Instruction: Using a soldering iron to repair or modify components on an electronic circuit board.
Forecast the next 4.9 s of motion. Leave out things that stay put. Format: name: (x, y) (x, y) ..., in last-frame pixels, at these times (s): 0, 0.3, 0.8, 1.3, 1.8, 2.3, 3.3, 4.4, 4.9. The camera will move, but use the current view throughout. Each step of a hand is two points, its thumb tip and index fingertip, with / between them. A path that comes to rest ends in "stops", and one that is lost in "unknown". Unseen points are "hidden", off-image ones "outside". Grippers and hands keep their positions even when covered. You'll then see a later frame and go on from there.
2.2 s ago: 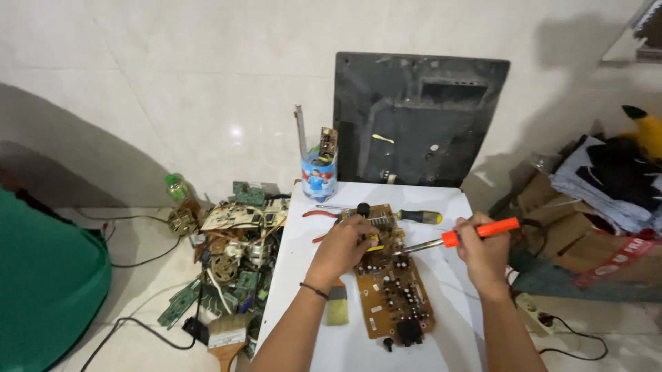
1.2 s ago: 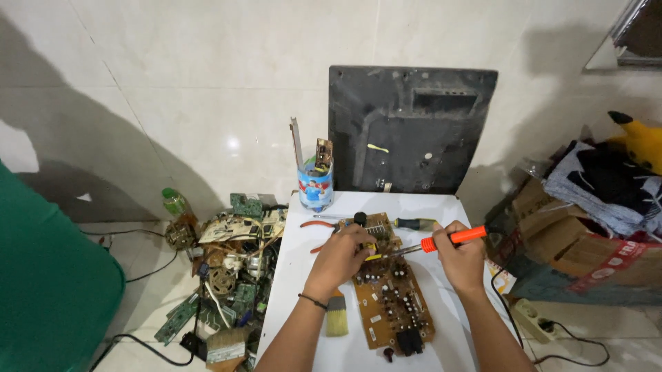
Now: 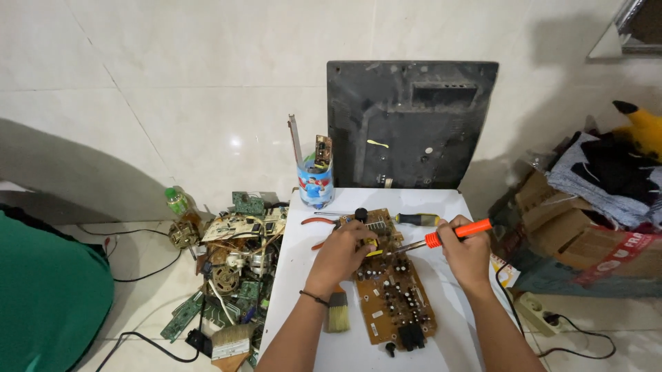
orange-handled soldering iron: (434, 240) (432, 240) (432, 239) (448, 231) (438, 233) (435, 234) (435, 234) (431, 231) (438, 232)
left hand: (372, 247)/(377, 238) (372, 246)/(376, 237) (373, 245)/(377, 238) (369, 242)/(372, 231) (371, 258)/(366, 237) stops
right hand: (442, 227)/(442, 240) (441, 227)/(442, 240) (440, 227)/(440, 240) (458, 220)/(456, 232) (448, 220)/(447, 233) (444, 221)/(444, 236) (443, 221)/(443, 235) (439, 220)/(440, 233) (447, 222)/(448, 234)

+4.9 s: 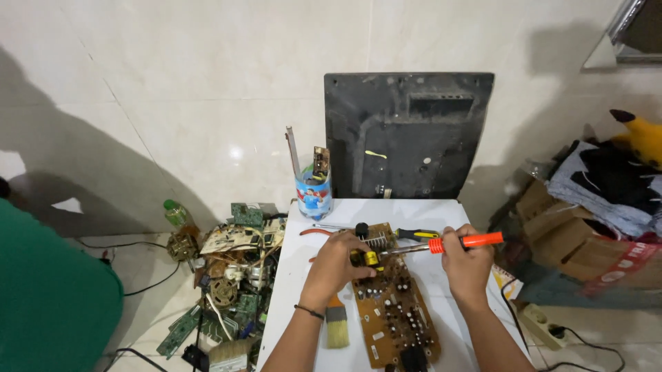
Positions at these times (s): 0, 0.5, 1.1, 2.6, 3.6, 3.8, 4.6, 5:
orange-handled soldering iron: (438, 245) (434, 247) (426, 239) (434, 244) stops
right hand: (446, 234)/(448, 247) (441, 235)/(443, 250) (432, 228)/(439, 242) (442, 233)/(444, 245) stops

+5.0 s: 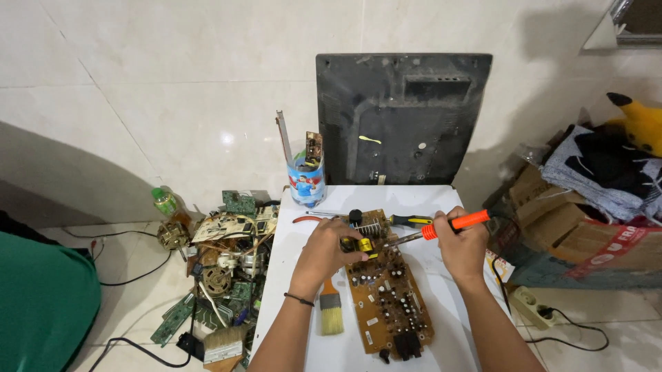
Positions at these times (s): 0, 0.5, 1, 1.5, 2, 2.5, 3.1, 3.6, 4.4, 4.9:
left hand: (365, 257)/(362, 239) (365, 257)/(361, 239) (343, 238)/(344, 234) (358, 247)/(355, 232) (364, 259)/(361, 232) stops

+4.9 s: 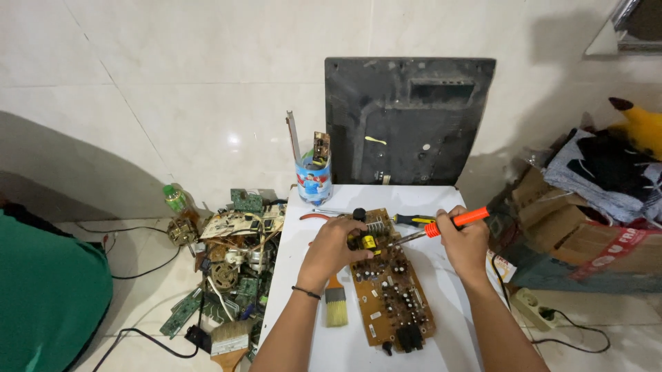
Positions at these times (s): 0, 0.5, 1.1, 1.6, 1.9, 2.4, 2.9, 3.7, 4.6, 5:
left hand: (370, 256)/(365, 230) (371, 255)/(366, 229) (370, 256)/(366, 226) (371, 256)/(366, 228) (371, 255)/(364, 234) (370, 255)/(362, 236) (367, 254)/(361, 235) (366, 255)/(362, 235) (363, 238)/(359, 226) (356, 231)/(355, 220)
right hand: (442, 215)/(443, 228) (441, 215)/(442, 227) (441, 214)/(443, 227) (445, 214)/(447, 225) (452, 213)/(453, 225) (450, 214)/(451, 225) (423, 218)/(432, 211) (432, 215)/(434, 209) (451, 208)/(448, 221) (446, 211)/(442, 224)

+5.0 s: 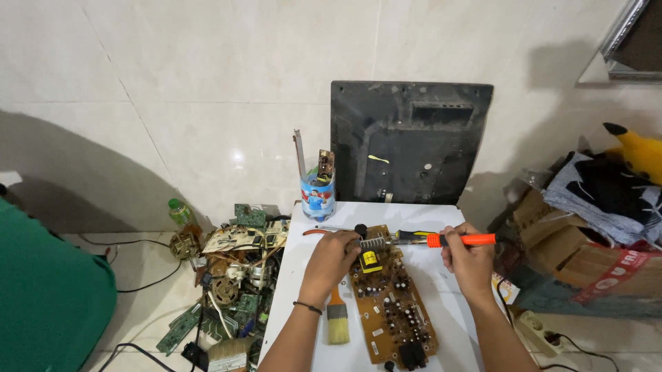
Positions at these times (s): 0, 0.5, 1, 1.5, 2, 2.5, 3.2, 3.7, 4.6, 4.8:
orange-handled soldering iron: (435, 240) (437, 238) (432, 244) (433, 243) (432, 241) (439, 242) (432, 242) (432, 242) (468, 223) (457, 223)
left hand: (359, 248)/(358, 237) (358, 248)/(357, 236) (359, 252)/(359, 239) (358, 249)/(359, 238) (353, 250)/(358, 235) (351, 250)/(355, 245) (352, 250)/(358, 237) (345, 244)/(348, 234) (368, 256)/(367, 239) (372, 263)/(370, 244)
right hand: (448, 231)/(444, 243) (451, 230)/(446, 240) (445, 233)/(443, 245) (447, 232)/(445, 243) (446, 231)/(451, 243) (453, 235)/(446, 233) (445, 231)/(445, 241) (446, 232)/(444, 243) (499, 221)/(481, 224) (486, 222)/(465, 221)

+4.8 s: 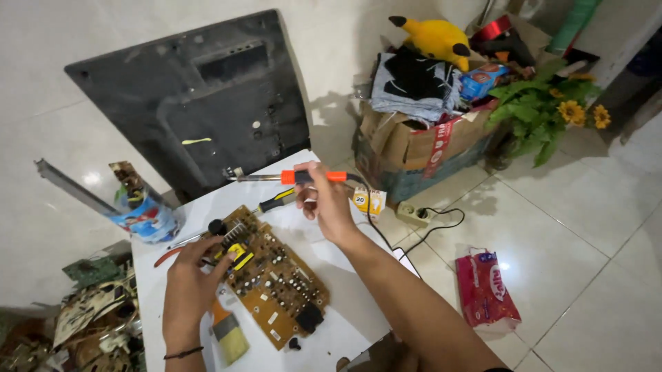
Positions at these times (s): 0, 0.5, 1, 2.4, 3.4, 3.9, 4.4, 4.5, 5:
orange-handled soldering iron: (290, 177) (298, 191) (286, 217) (278, 215) (274, 219) (277, 219) (277, 219) (276, 220) (286, 220)
left hand: (233, 258)/(222, 239) (242, 273)/(219, 243) (218, 266)/(214, 252) (231, 277)/(214, 251) stops
right hand: (312, 163)/(297, 170) (305, 178)/(308, 186) (285, 200)/(295, 212) (281, 198)/(286, 211) (277, 204)/(285, 216) (280, 203)/(287, 214) (278, 203)/(286, 215) (277, 204)/(286, 217) (286, 204)/(292, 215)

